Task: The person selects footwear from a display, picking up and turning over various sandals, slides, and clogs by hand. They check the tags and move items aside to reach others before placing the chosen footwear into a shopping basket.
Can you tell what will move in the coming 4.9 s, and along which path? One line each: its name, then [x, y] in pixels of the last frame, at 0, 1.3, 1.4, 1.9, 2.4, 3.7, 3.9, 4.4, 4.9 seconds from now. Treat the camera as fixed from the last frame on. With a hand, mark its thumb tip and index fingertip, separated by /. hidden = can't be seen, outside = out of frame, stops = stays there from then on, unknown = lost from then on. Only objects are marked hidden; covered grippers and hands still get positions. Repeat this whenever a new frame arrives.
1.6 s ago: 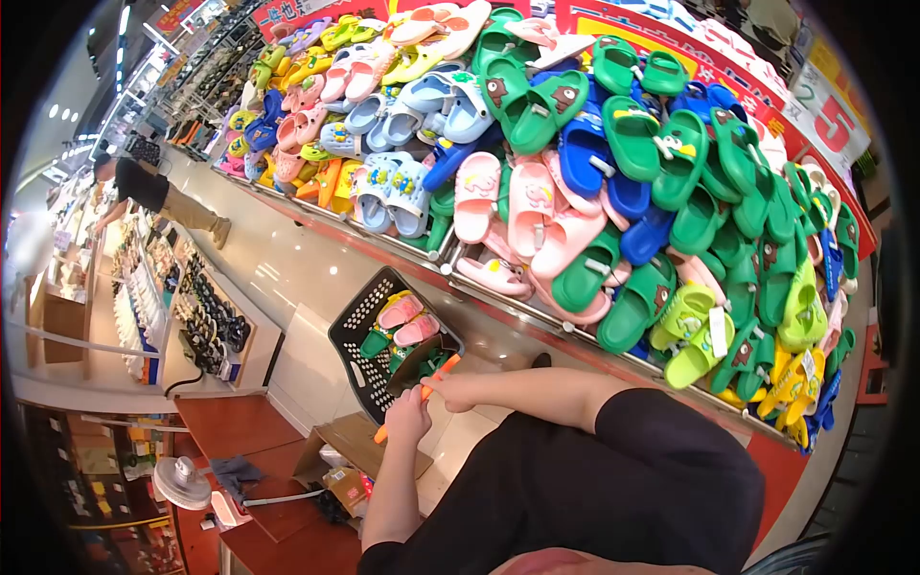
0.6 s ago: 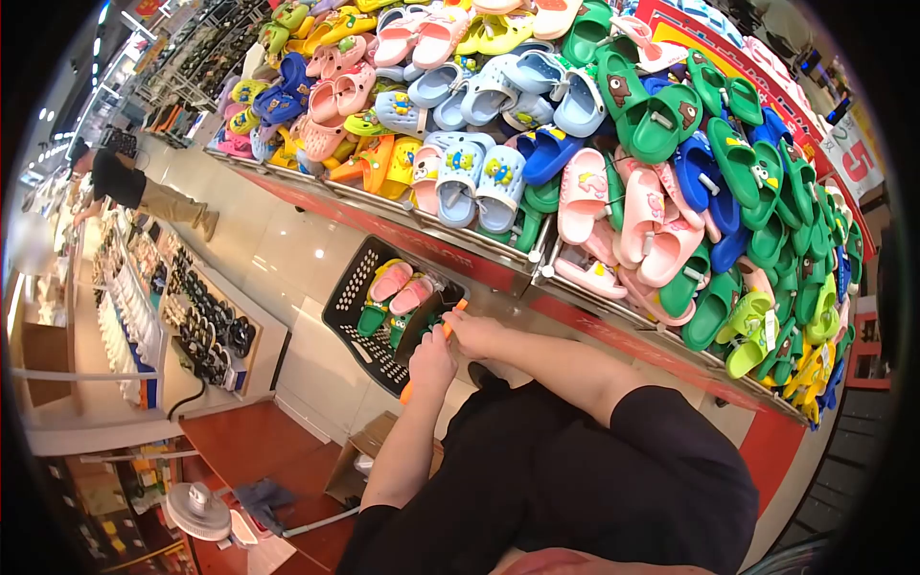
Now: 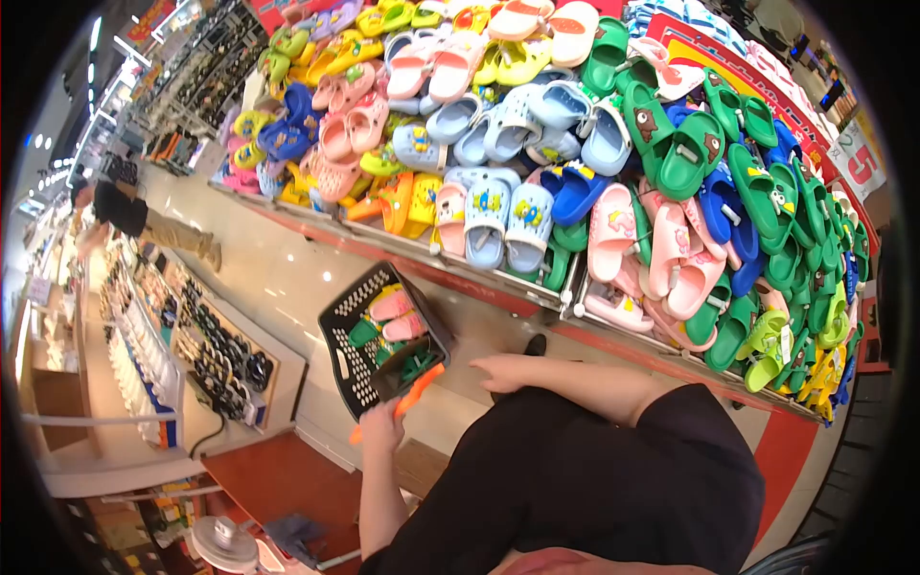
black shopping basket with orange handle: [382, 342] [378, 319] stops
pair of peach perforated slides: [546, 26] [548, 19] [552, 19] [641, 150] [621, 186] [513, 200] [495, 222] [420, 262] [366, 320]
left hand: [404, 416]/[400, 403] [505, 17]/[504, 30] [517, 20]/[518, 29] [574, 181]/[563, 145] [565, 181]/[572, 176] [500, 220]/[488, 193] [484, 241]/[483, 228] [429, 293]/[417, 269] [375, 324]/[371, 326]
right hand: [487, 386]/[473, 365] [565, 283]/[564, 268] [565, 283]/[564, 268] [682, 202]/[675, 160] [681, 200]/[645, 182] [567, 196]/[536, 189] [537, 204]/[526, 189] [449, 250]/[444, 233] [455, 275]/[450, 265]

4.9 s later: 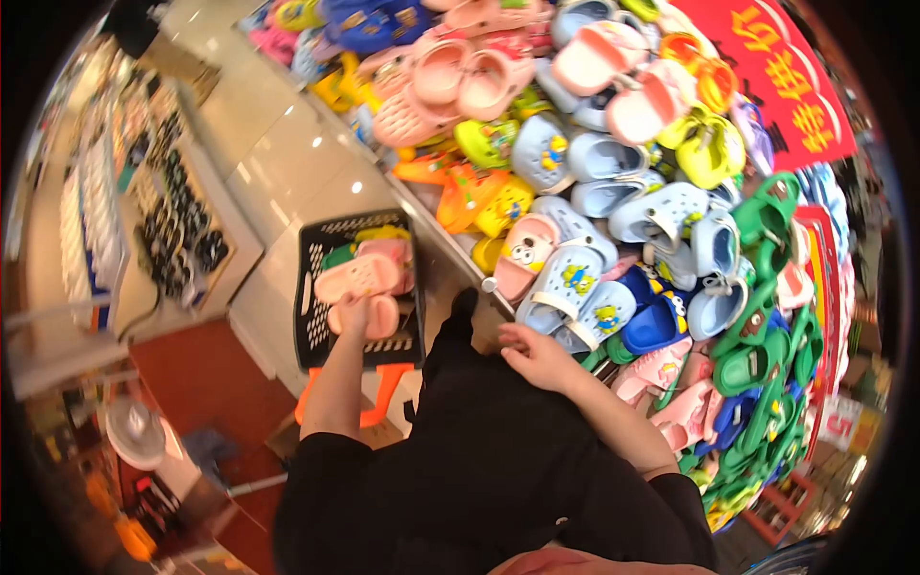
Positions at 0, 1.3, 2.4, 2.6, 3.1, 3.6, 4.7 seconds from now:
pair of pink clogs with red bows: [467, 79] [472, 74] [641, 383] [646, 390] [647, 381] [630, 363] [367, 272]
left hand: [368, 296]/[363, 294] [488, 77]/[463, 68] [660, 369]/[676, 365] [667, 395]/[681, 379] [646, 410]/[671, 409] [610, 419]/[636, 369] [368, 286]/[355, 272]
right hand: [508, 354]/[505, 328] [602, 394]/[600, 372] [691, 413]/[692, 382] [699, 414]/[690, 380] [675, 407]/[679, 379] [665, 389]/[669, 367] [563, 358]/[561, 334]

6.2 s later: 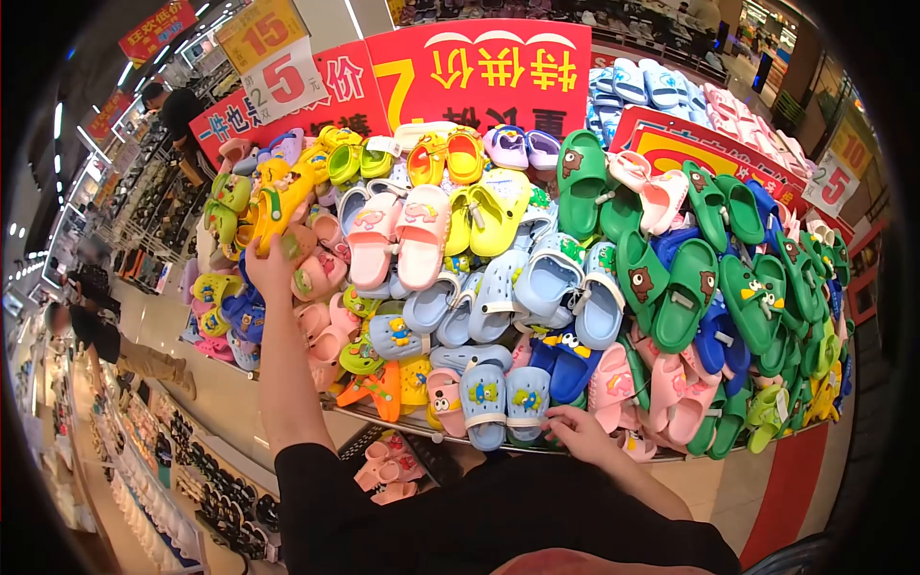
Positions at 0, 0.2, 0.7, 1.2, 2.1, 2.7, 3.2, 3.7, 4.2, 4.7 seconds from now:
pair of yellow cartoon clogs with green straps: [282, 206] [290, 215] [602, 360] [629, 415] [635, 427] [636, 414] [530, 435] [377, 482] [378, 485] [408, 483]
left hand: [279, 235]/[266, 237] [303, 279]/[287, 274] [558, 442]/[552, 415] [567, 417]/[567, 386] [563, 401]/[588, 399] [566, 422]/[565, 411] [524, 454]/[510, 438] [384, 499]/[383, 495] [376, 491]/[373, 495] [404, 473]/[394, 471]
right hand: [555, 425]/[547, 416] [545, 420]/[535, 410] [639, 383]/[627, 346] [672, 400]/[644, 378] [659, 395]/[629, 390] [657, 413]/[635, 388] [569, 475]/[570, 407] [500, 486]/[470, 452] [512, 458]/[494, 439] [508, 448]/[497, 430]

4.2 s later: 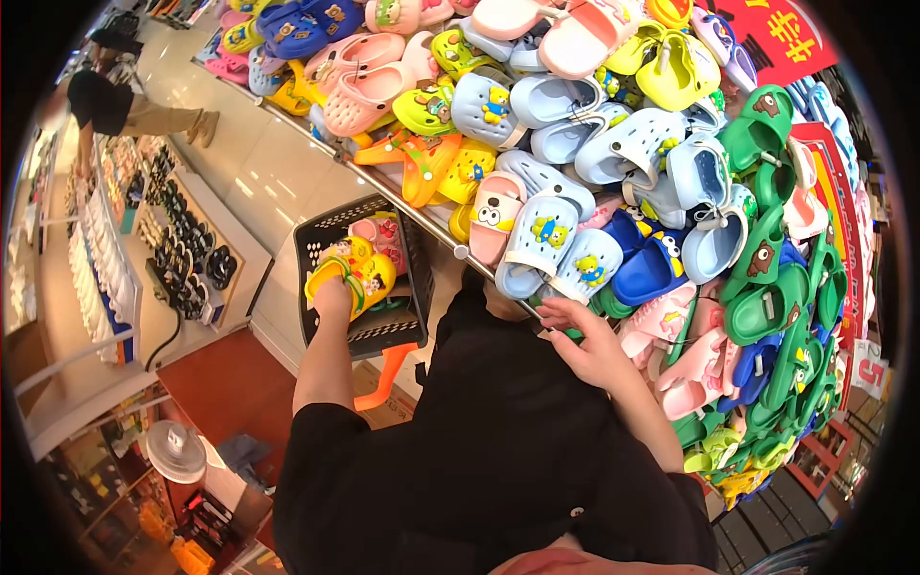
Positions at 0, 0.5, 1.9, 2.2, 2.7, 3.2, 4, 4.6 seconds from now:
pair of yellow cartoon clogs with green straps: [354, 276] [387, 286] [383, 294] stops
pair of orange bear clogs: [658, 10] [658, 10] [658, 10] [658, 10] outside outside [700, 359] [715, 369]
left hand: [347, 281]/[342, 284] [387, 271]/[376, 264] [573, 305]/[553, 285] [666, 153]/[655, 127] [673, 1]/outside outside [676, 353]/[689, 345] [707, 364]/[718, 321]
right hand: [557, 336]/[549, 301] [558, 321]/[556, 291] [610, 357]/[608, 337] [615, 359]/[613, 339] [647, 353]/[644, 338] [652, 354]/[650, 338] [733, 400]/[729, 360] [746, 405]/[751, 371]

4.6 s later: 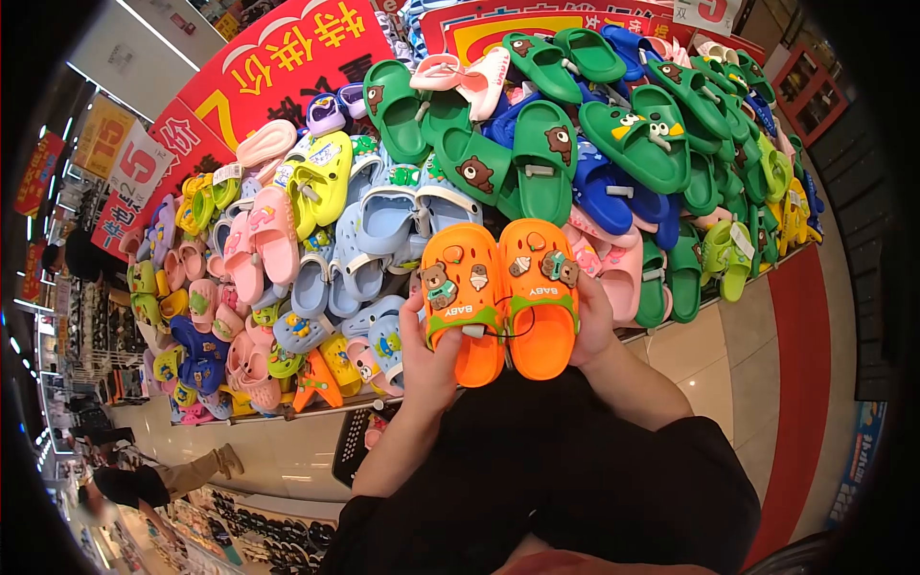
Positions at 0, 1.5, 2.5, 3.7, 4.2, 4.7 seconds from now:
pair of orange bear clogs: [500, 299] [393, 360] [359, 443] [373, 474] [355, 473] hidden
left hand: [456, 322]/[435, 291] [400, 352]/[420, 322] [397, 441]/[384, 435] [413, 440]/[410, 446] [343, 306]/[344, 301] [216, 207]/[200, 215]
right hand: [574, 267]/[531, 252] [489, 411]/[444, 378] [440, 418]/[419, 392] [457, 379]/[446, 366] [466, 355]/[457, 345] [461, 336]/[456, 330]

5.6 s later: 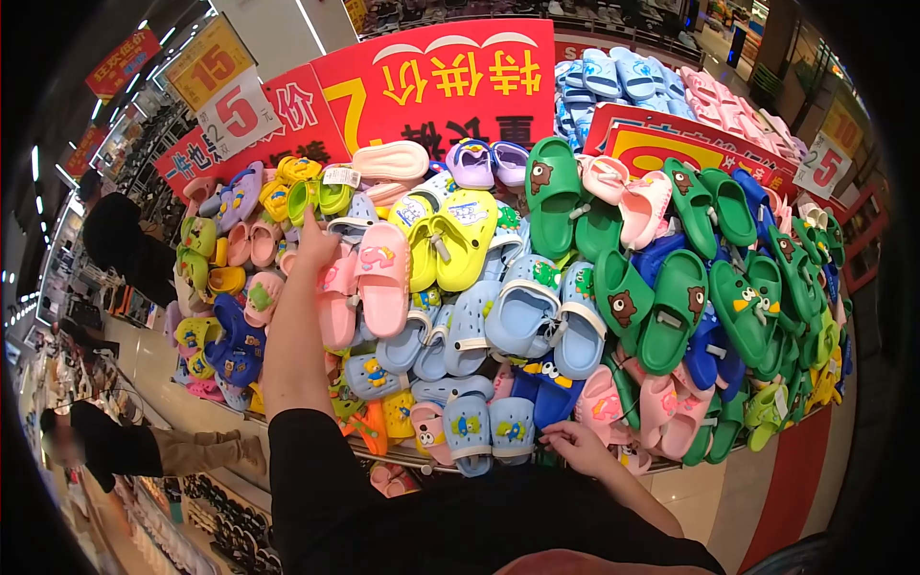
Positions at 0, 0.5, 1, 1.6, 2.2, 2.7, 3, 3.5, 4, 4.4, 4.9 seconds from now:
pair of yellow-green clogs with white cartoon patches: [446, 239] [446, 239] [446, 239] [447, 233] [440, 234] [598, 415] [580, 430] [559, 427] [577, 415] [524, 440] [538, 449]
left hand: [339, 233]/[312, 202] [328, 235]/[307, 238] [342, 232]/[337, 248] [449, 244]/[429, 249] [408, 252]/[417, 236] [548, 458]/[546, 430] [540, 461]/[543, 427] [519, 456]/[522, 430] [554, 471]/[545, 441] [496, 449]/[523, 431] [484, 456]/[503, 420]
right hand: [553, 440]/[545, 433] [556, 442]/[547, 435] [555, 441]/[547, 437] [556, 446]/[548, 440] [572, 458]/[562, 449] [646, 441]/[622, 405] [641, 443]/[615, 408] [625, 441]/[622, 396] [604, 458]/[629, 399] [571, 510]/[572, 471] [609, 462]/[610, 414]

